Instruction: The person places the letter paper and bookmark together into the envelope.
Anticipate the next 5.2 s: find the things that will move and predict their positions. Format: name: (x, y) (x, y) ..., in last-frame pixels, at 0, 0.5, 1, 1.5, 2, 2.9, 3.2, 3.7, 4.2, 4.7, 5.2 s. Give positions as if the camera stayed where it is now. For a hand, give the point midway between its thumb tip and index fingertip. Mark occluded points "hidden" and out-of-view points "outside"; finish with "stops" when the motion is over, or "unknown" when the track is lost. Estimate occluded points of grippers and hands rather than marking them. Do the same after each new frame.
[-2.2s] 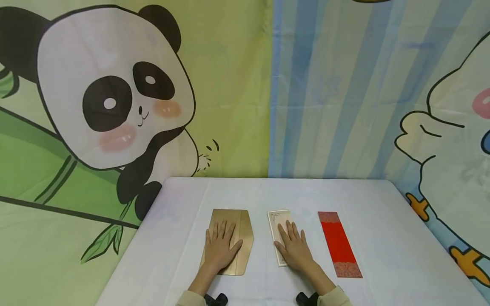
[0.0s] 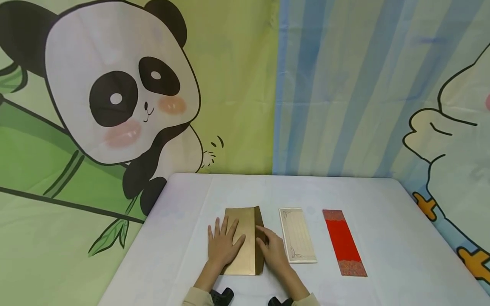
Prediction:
right hand: (255, 234) (256, 230) (253, 235) (255, 233) (255, 235) (255, 235) (255, 235) (255, 235) (255, 239) (289, 230) (293, 232)

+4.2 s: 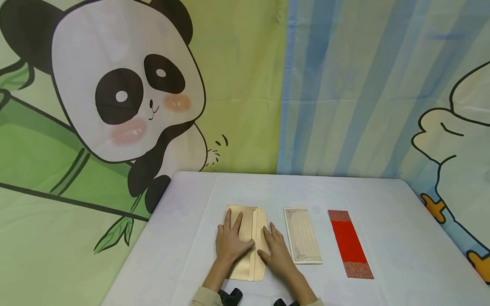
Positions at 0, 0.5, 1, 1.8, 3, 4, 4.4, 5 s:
cream folded letter paper: (302, 235) (302, 235) (301, 235) (299, 233) (269, 243) (262, 244) (261, 244) (257, 244)
right hand: (260, 239) (294, 231) (298, 233) (297, 229) (267, 239) (259, 243) (261, 245) (255, 245)

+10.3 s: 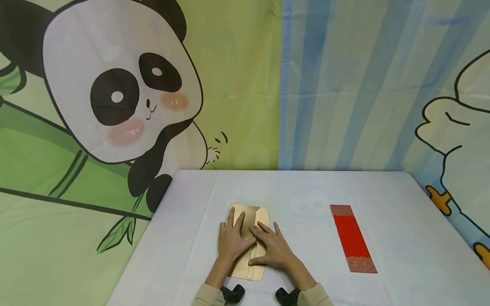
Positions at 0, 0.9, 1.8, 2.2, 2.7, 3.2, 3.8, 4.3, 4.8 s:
red bookmark: (352, 238) (352, 238) (348, 236) (355, 238) (332, 235) (273, 241) (267, 244) stops
right hand: (247, 245) (346, 232) (353, 235) (356, 236) (332, 234) (274, 238) (266, 241) (265, 239) (266, 237)

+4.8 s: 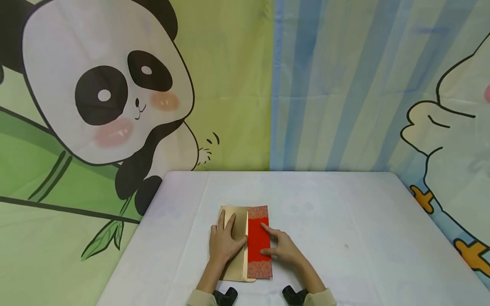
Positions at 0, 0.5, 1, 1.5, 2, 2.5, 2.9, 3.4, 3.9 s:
red bookmark: (259, 241) (258, 241) (254, 244) (253, 245) (251, 245) (249, 245) stops
right hand: (258, 238) (258, 238) (252, 242) (254, 246) (251, 248) (248, 248) (250, 247) (244, 247) (243, 247)

